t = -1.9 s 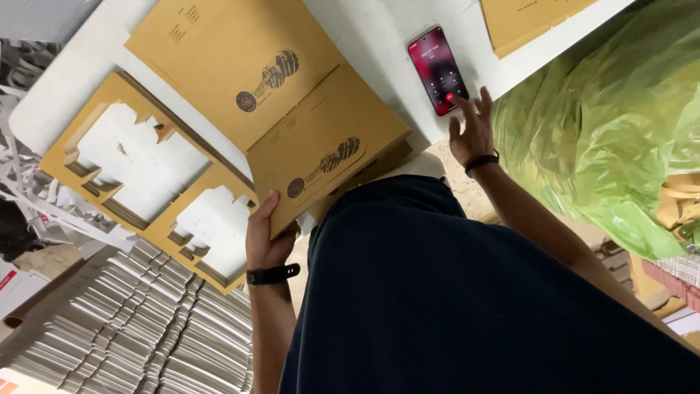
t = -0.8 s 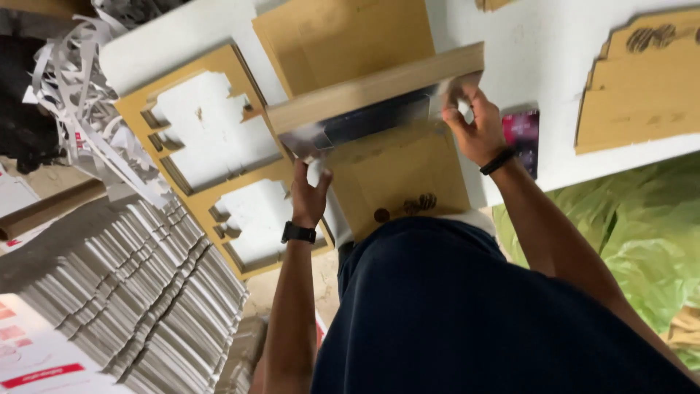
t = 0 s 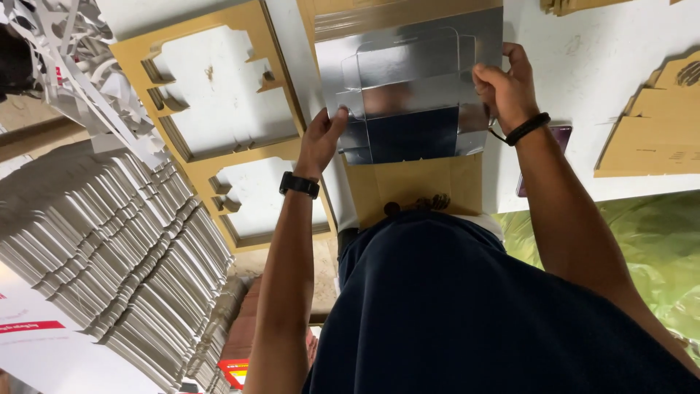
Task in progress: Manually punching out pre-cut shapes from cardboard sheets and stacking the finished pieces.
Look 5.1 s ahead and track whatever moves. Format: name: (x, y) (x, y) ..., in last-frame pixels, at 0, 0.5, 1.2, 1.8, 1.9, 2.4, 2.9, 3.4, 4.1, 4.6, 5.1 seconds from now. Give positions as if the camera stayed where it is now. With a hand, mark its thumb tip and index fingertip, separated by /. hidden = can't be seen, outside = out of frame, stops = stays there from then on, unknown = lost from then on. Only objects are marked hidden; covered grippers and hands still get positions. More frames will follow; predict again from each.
bunch of printed brown die-cut cardboard sheets: (407, 79) (411, 89) (414, 87) (417, 147) (416, 146) (411, 146) (409, 152) (410, 157) (414, 166) (414, 162) (409, 151)
left hand: (345, 109)/(331, 131) (349, 120)/(328, 119) (361, 132)/(349, 132) (332, 202)/(353, 191) (361, 199)/(376, 192) (383, 228)/(360, 204) (377, 256)/(353, 214) (380, 257)/(355, 218) (367, 229)/(361, 226) (374, 224)/(360, 224) (387, 221)/(369, 226)
right hand: (478, 68)/(492, 54) (484, 81)/(489, 62) (482, 80)/(493, 84) (523, 194)/(516, 161) (510, 200)/(512, 169) (470, 222)/(491, 190) (461, 238)/(465, 203) (463, 241)/(468, 205) (390, 242)/(397, 246) (384, 239)/(389, 248) (381, 231)/(392, 239)

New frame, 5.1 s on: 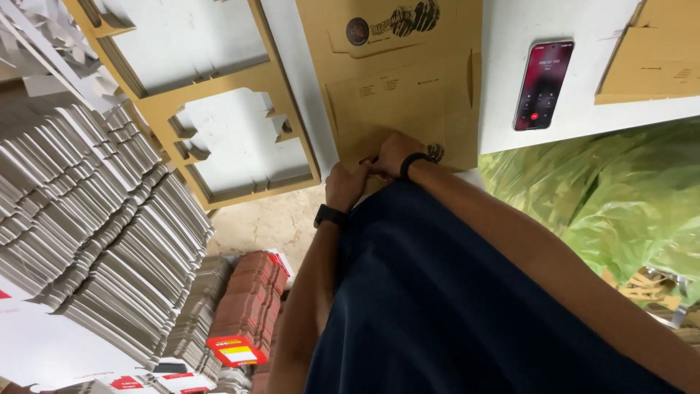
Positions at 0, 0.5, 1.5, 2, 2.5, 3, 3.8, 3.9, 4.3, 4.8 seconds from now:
left hand: (376, 158)/(357, 168) (381, 160)/(364, 168) (376, 168)/(354, 170) (374, 191)/(354, 181) (362, 144)/(338, 150) (357, 142)/(347, 149) (359, 136)/(348, 148) (358, 139)/(347, 152) (364, 140)/(338, 136) (348, 120)/(346, 126)
right hand: (370, 168)/(382, 176) (381, 162)/(389, 162) (375, 170)/(385, 171) (377, 176)/(387, 173) (381, 176)/(389, 175) (359, 133)/(370, 149) (346, 128)/(358, 137) (346, 129)/(358, 139) (369, 110)/(374, 127) (358, 137)/(370, 148)

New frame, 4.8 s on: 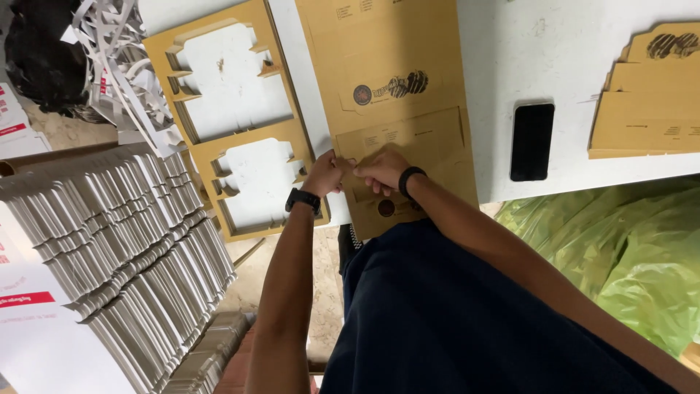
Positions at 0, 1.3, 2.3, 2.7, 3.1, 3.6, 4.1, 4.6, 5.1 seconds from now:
left hand: (346, 158)/(345, 165) (350, 169)/(341, 170) (363, 179)/(348, 184) (360, 179)/(349, 183) (356, 176)/(347, 180) (358, 182)/(345, 182) (359, 179)/(346, 181) (352, 183)/(347, 193) (365, 176)/(355, 192)
right hand: (354, 173)/(366, 184) (359, 173)/(364, 181) (356, 196)/(374, 206) (359, 191)/(376, 199) (357, 187)/(374, 196) (367, 189)/(377, 197) (378, 184)/(381, 194) stops

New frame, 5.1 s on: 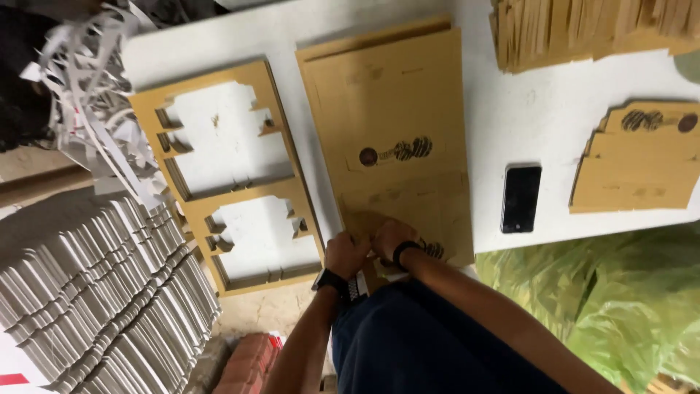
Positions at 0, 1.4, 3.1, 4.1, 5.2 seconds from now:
bunch of printed brown die-cut cardboard sheets: (394, 164) (404, 173) (389, 193) (400, 181) (392, 170)
left hand: (368, 237)/(356, 250) (358, 228)/(346, 243) (364, 244)/(359, 243) (404, 273)/(382, 255) (450, 213)/(409, 173)
right hand: (378, 241)/(380, 254) (374, 250)/(379, 257) (378, 215)/(386, 194) (462, 229)/(475, 233) (455, 245)/(458, 239)

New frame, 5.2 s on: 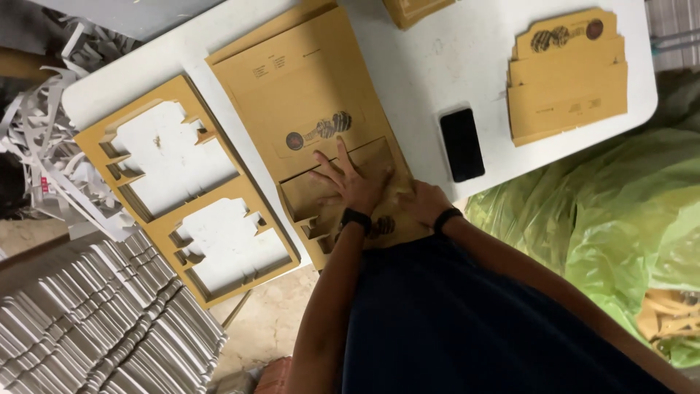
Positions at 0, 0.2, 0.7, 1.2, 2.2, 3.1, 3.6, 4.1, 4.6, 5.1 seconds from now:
bunch of printed brown die-cut cardboard sheets: (326, 142) (326, 141) (331, 147) (331, 151) (337, 155) (328, 155) (331, 160) (333, 157) (329, 149) (330, 148)
left hand: (390, 170)/(338, 139) (403, 192)/(350, 149) (403, 191)/(351, 152) (403, 207)/(365, 158) (399, 207)/(372, 154) (398, 201)/(344, 156) (374, 206)/(344, 155) (367, 203)/(347, 155) (374, 197)/(345, 156) (378, 196)/(345, 155)
right hand: (406, 201)/(412, 196) (415, 195)/(418, 183) (407, 196)/(421, 187) (403, 200)/(410, 204) (409, 193)/(413, 200) (393, 187)/(408, 198) (386, 196)/(403, 202) (381, 188)/(404, 199) (384, 181)/(402, 189) (398, 172)/(396, 196)

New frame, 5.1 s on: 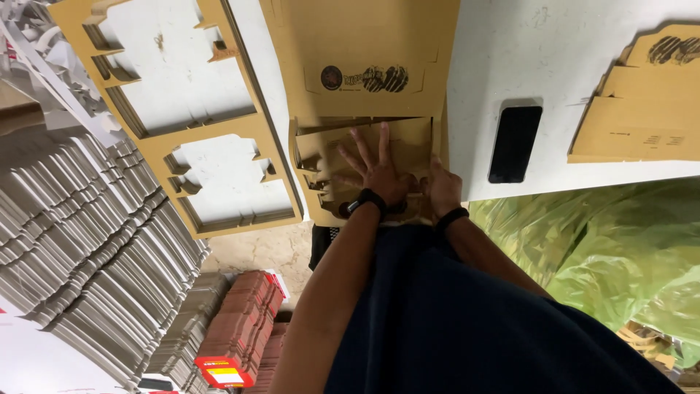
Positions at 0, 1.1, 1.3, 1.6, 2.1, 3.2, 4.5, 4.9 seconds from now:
bunch of printed brown die-cut cardboard sheets: (366, 107) (364, 106) (363, 104) (363, 103) (363, 105) (368, 123) (367, 93) (354, 92)
bunch of brown cardboard box blanks: (366, 166) (367, 167) (368, 166) (368, 164) (368, 166) (387, 197) (688, 104) (688, 95)
left hand: (405, 178)/(382, 123) (409, 183)/(382, 121) (409, 184)/(379, 120) (400, 181)/(380, 123) (388, 231)/(378, 212) (389, 210)/(378, 190) (387, 232)/(388, 222) (388, 226)/(384, 207)
right hand: (434, 157)/(424, 183) (438, 151)/(429, 167) (444, 148)/(424, 154) (428, 152)/(416, 164) (425, 161)/(423, 168) (401, 211)/(410, 198) (693, 56)/(646, 47) (672, 56)/(665, 25)

